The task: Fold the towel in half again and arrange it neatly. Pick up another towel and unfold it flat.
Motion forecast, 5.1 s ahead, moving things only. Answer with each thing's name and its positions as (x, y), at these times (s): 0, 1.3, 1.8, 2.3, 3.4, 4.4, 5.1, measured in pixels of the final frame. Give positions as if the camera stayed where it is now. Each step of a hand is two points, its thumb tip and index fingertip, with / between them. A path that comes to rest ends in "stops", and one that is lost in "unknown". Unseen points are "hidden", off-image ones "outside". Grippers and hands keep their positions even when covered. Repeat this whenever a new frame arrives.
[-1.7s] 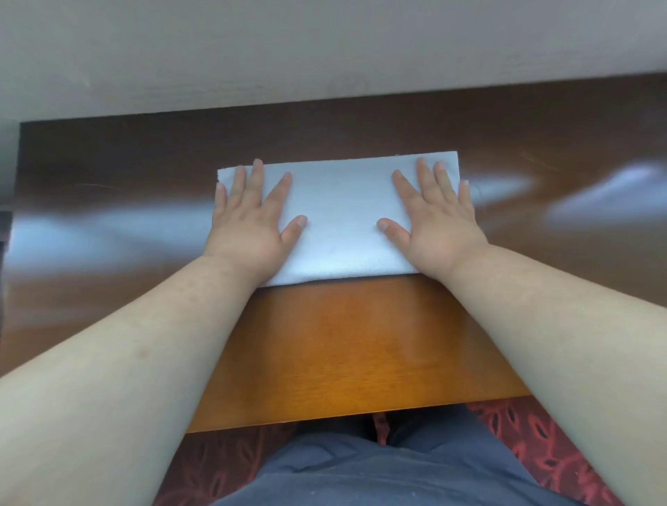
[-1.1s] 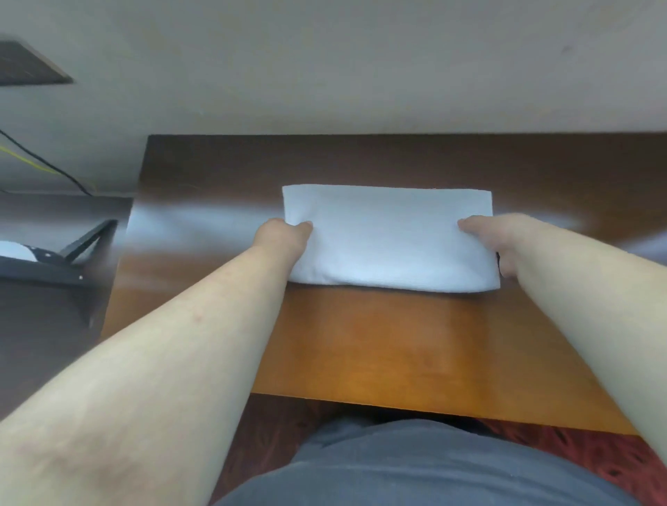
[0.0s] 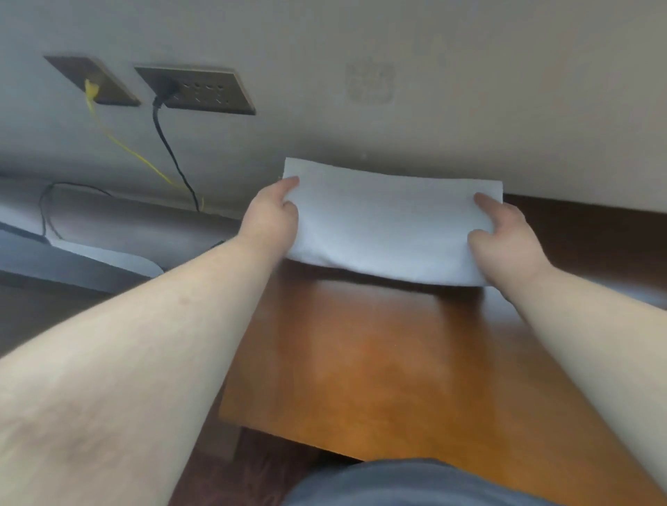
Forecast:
left hand: (283, 205)/(294, 178) (334, 236)/(329, 204) (545, 243)/(535, 200) unknown
right hand: (482, 232)/(481, 193) (403, 248)/(426, 217) (636, 267)/(664, 229) unknown

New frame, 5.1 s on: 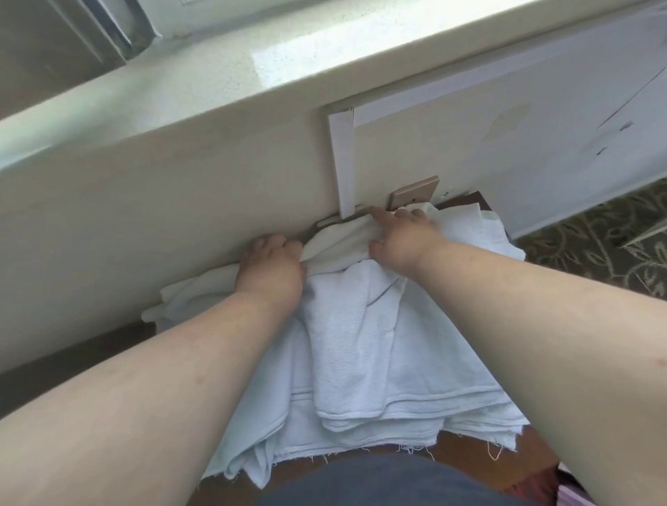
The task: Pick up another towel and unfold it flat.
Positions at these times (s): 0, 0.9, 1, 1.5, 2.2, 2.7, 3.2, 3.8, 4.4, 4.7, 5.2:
white towel with frayed edge: (344, 287) (343, 310) (342, 313) (274, 385) outside outside outside outside outside outside outside
left hand: (300, 259)/(292, 256) (247, 306)/(242, 290) (229, 302)/(226, 291) (90, 383)/(89, 370) outside unknown
right hand: (374, 243)/(374, 210) (393, 274)/(415, 267) (406, 262)/(421, 258) (321, 272)/(317, 247) outside unknown

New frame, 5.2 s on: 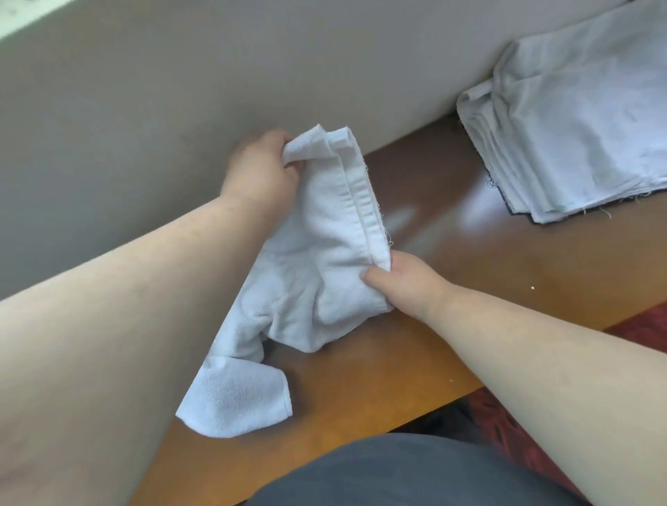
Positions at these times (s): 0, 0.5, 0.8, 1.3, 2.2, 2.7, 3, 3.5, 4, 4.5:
white towel with frayed edge: (297, 276) (363, 275) (293, 263) (317, 289) (226, 357) (213, 345) (260, 301) (269, 289) (314, 273) (306, 266)
left hand: (294, 155)/(294, 155) (367, 189)/(367, 173) (375, 234)/(372, 205) (261, 312)/(252, 289) (177, 380)/(173, 374) (141, 401)/(119, 396) (223, 372)/(219, 340) (406, 324)/(397, 281) (424, 293)/(421, 297) (436, 310)/(434, 281)
right hand: (365, 273)/(355, 276) (435, 255)/(432, 264) (407, 258)/(407, 257) (414, 250)/(436, 199) (135, 299)/(144, 288) (139, 314)/(131, 285) (271, 310)/(275, 282) (435, 266)/(459, 251) (459, 262)/(470, 248) (454, 248)/(461, 255)

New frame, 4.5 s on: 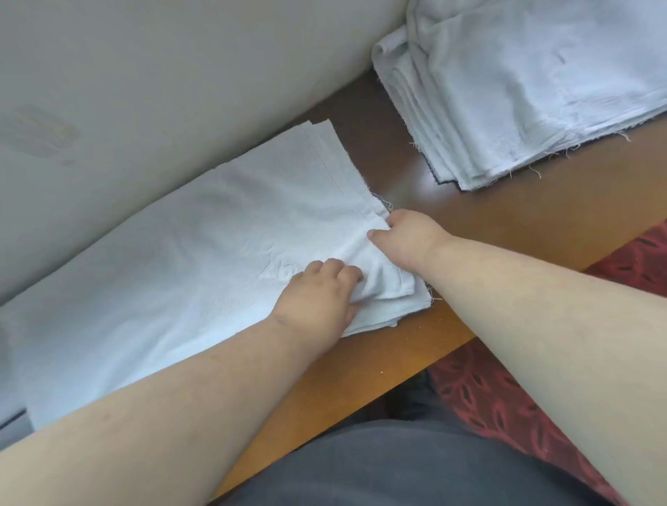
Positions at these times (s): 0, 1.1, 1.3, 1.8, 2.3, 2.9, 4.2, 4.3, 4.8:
white towel with frayed edge: (203, 271) (203, 271) (198, 278) (202, 280) (218, 277) (230, 279) (206, 321) (254, 338) (232, 307)
left hand: (358, 301)/(356, 269) (365, 295)/(372, 254) (369, 334)/(360, 291) (342, 291)/(343, 297) (323, 268)/(347, 232) (376, 289)/(385, 287) (287, 303)/(292, 291) (237, 290)/(254, 283) (191, 257)/(184, 232)
right hand: (374, 230)/(383, 236) (422, 233)/(424, 243) (393, 258)/(392, 263) (388, 312)/(406, 310) (439, 299)/(449, 287) (396, 287)/(390, 290) (384, 221)/(364, 212) (338, 194)/(320, 185) (271, 222)/(255, 202)

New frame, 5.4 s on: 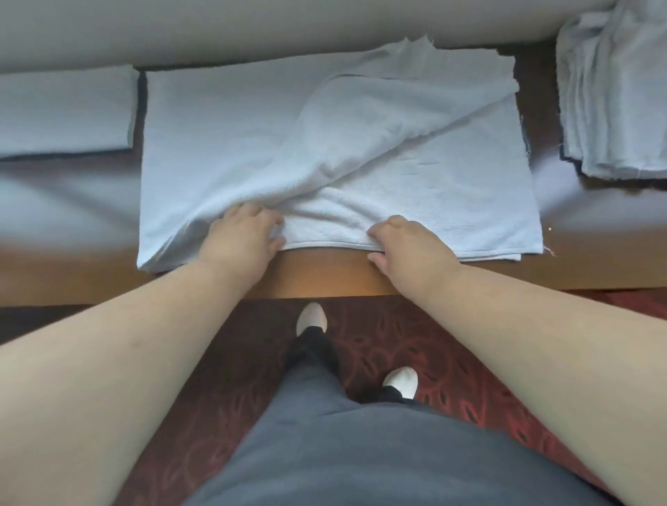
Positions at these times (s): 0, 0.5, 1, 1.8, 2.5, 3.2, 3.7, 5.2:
white towel with frayed edge: (339, 157) (330, 165) (310, 168) (298, 171) (249, 163) (256, 171) (265, 167) (340, 152)
left hand: (282, 237)/(279, 219) (213, 247)/(209, 236) (163, 257)/(168, 248) (135, 277)/(147, 261) (92, 226)/(118, 243) (136, 168)/(149, 180) (158, 85)/(162, 71) (419, 219)/(429, 197)
right hand: (371, 252)/(372, 238) (378, 237)/(373, 241) (371, 249)/(370, 253) (201, 268)/(206, 242) (154, 231)/(151, 201) (158, 266)/(152, 259) (158, 253)/(144, 241) (519, 241)/(538, 219)

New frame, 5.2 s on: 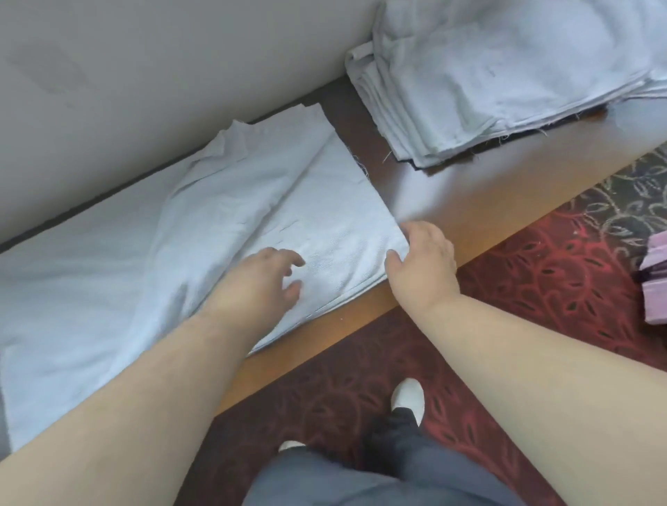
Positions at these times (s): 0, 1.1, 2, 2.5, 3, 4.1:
white towel with frayed edge: (198, 256) (226, 220) (206, 250) (211, 273) (188, 207) (251, 243)
left hand: (298, 279)/(299, 255) (357, 242)/(352, 253) (379, 291)/(389, 279) (220, 169)/(210, 152) (320, 196)/(313, 199) (297, 116)/(311, 111)
right hand: (393, 253)/(400, 226) (382, 259)/(394, 257) (382, 233)/(382, 226) (315, 216)/(316, 221) (328, 158)/(318, 174) (394, 235)/(399, 239)

